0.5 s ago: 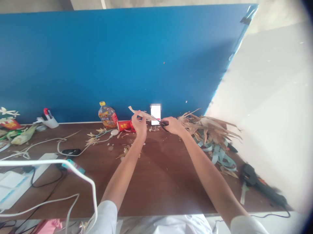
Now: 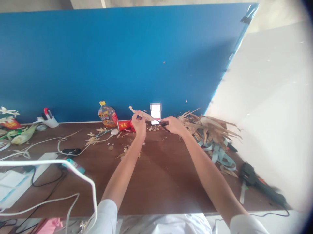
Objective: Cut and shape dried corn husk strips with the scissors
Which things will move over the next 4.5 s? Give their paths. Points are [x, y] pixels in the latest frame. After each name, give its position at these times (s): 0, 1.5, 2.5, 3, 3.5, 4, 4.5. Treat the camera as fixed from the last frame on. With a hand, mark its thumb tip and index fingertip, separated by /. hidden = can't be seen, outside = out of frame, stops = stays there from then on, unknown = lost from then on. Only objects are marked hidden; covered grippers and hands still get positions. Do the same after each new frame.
dried corn husk strip: [144, 114] [146, 114] [148, 114] [149, 114] [150, 113] [151, 114] [152, 115]
left hand: [144, 117]/[140, 111] [147, 117]/[144, 110] [151, 117]/[147, 111] [151, 118]/[147, 109] [152, 117]/[146, 107] [155, 118]/[148, 106] [155, 119]/[149, 105]

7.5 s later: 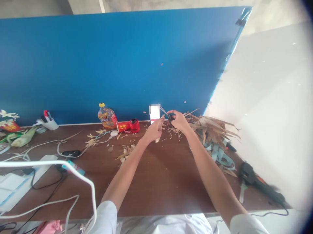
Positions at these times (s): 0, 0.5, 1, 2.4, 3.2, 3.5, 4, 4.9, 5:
black-handled scissors: [168, 114] [175, 108] [160, 118] [162, 116] [160, 120] stops
dried corn husk strip: [159, 130] [159, 129] [161, 128] [159, 126] [155, 124] [153, 125] [154, 125] [151, 127] [151, 127]
left hand: [159, 131]/[166, 118] [157, 126]/[158, 120] [157, 122]/[156, 119] [155, 119]/[157, 120] [153, 117]/[155, 117] [153, 116]/[156, 119] [155, 116]/[155, 118] [153, 115]/[153, 120] [153, 115]/[153, 120]
right hand: [168, 122]/[167, 114] [178, 114]/[176, 109] [162, 124]/[159, 118] [161, 123]/[160, 115] [163, 126]/[158, 120] [164, 125]/[159, 120] [161, 125]/[158, 122] stops

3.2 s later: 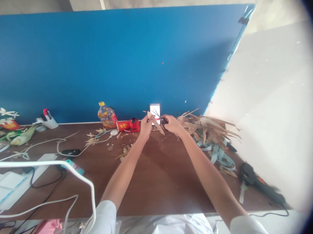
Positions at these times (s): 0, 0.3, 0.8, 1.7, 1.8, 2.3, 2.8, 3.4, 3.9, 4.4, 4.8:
black-handled scissors: [161, 119] [160, 119] [159, 119] [159, 120] [159, 120] [163, 117] [165, 115] [164, 117] [164, 118] [168, 114] [167, 115]
dried corn husk strip: [156, 124] [154, 124] [154, 124] [152, 126] [152, 126] [151, 127] [155, 133] [155, 134] [157, 136] [155, 133] [155, 134]
left hand: [154, 116]/[155, 116] [153, 115]/[156, 118] [155, 115]/[156, 117] [153, 114]/[154, 119] [153, 114]/[154, 119] [155, 114]/[154, 119] [165, 126]/[163, 129] [164, 128]/[161, 133] [166, 130]/[163, 135] [163, 122]/[164, 125] [162, 121]/[161, 128]
right hand: [164, 125]/[159, 119] [165, 125]/[159, 119] [161, 124]/[158, 121] [161, 125]/[157, 121] [162, 125]/[157, 121] [163, 122]/[160, 119] [161, 121]/[160, 115] [165, 123]/[162, 117] [167, 124]/[162, 119] [167, 121]/[164, 109] [165, 122]/[163, 110]

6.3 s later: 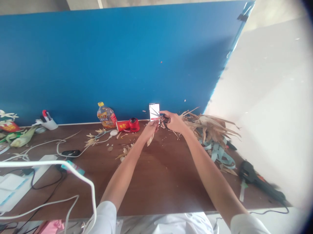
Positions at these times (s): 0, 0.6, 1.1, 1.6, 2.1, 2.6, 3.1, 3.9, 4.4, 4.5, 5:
black-handled scissors: [162, 116] [161, 117] [163, 117] [166, 114] [164, 117] [165, 115] [170, 111] [172, 110] [173, 110] [172, 111] [166, 117]
dried corn husk strip: [153, 133] [153, 133] [154, 134] [157, 131] [157, 133] [157, 131] [158, 128] [161, 125] [162, 122] [162, 122] [160, 125]
left hand: [159, 119]/[157, 127] [160, 119]/[157, 129] [162, 121]/[161, 129] [164, 127]/[165, 129] [162, 130]/[162, 132] [163, 128]/[163, 131] [163, 124]/[166, 126] [162, 122]/[166, 125] [162, 127]/[165, 125] [162, 126]/[165, 126] [164, 128]/[162, 131]
right hand: [165, 123]/[159, 113] [164, 125]/[158, 113] [164, 123]/[159, 112] [166, 120]/[163, 113] [167, 121]/[162, 115] [167, 120]/[163, 113] [165, 118]/[165, 108] [167, 117]/[167, 105] [169, 117]/[168, 104] [169, 117]/[167, 105] [166, 122]/[162, 116]

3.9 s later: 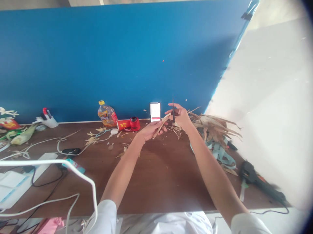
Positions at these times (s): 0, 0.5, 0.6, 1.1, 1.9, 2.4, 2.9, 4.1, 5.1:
black-handled scissors: [174, 110] [175, 110] [174, 110] [168, 117] [168, 112] [164, 116] [162, 116] [172, 112] [164, 115]
dried corn husk strip: [162, 125] [164, 121] [163, 122] [161, 124] [156, 118] [154, 118] [155, 115] [152, 117] [154, 118]
left hand: [163, 122]/[167, 124] [163, 126]/[166, 124] [163, 126]/[166, 125] [165, 127]/[164, 131] [159, 117]/[156, 117] [157, 117]/[157, 118] [159, 119]/[158, 121] [161, 121]/[160, 122] [163, 121]/[161, 123]
right hand: [169, 117]/[169, 105] [170, 116]/[170, 104] [170, 117]/[169, 104] [168, 121]/[164, 116] [164, 119]/[165, 109] [168, 122]/[162, 111] [165, 122]/[161, 111] [168, 117]/[167, 105] [165, 122]/[163, 111]

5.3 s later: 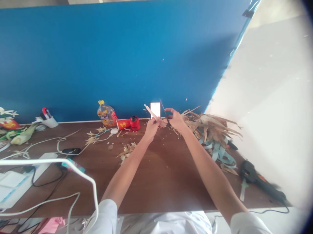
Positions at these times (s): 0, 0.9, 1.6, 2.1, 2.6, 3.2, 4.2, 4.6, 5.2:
black-handled scissors: [165, 114] [164, 119] [164, 120] [164, 119] [164, 120] [165, 118] [162, 116] [161, 117] [160, 119]
dried corn husk strip: [155, 116] [145, 112] [144, 113] [145, 112] [146, 112] [149, 112] [155, 111] [154, 115] [157, 119]
left hand: [162, 119]/[162, 121] [151, 114]/[152, 117] [152, 114]/[152, 116] [153, 115]/[153, 116] [154, 115]/[154, 117] [157, 116]/[158, 118] [159, 117]/[159, 119] [155, 116]/[157, 120] [159, 121]/[161, 124]
right hand: [164, 120]/[164, 110] [166, 125]/[162, 121] [165, 125]/[161, 123] [166, 124]/[161, 120] [167, 124]/[162, 122] [167, 123]/[164, 122] [162, 122]/[160, 114] [163, 125]/[158, 115] [165, 124]/[160, 111]

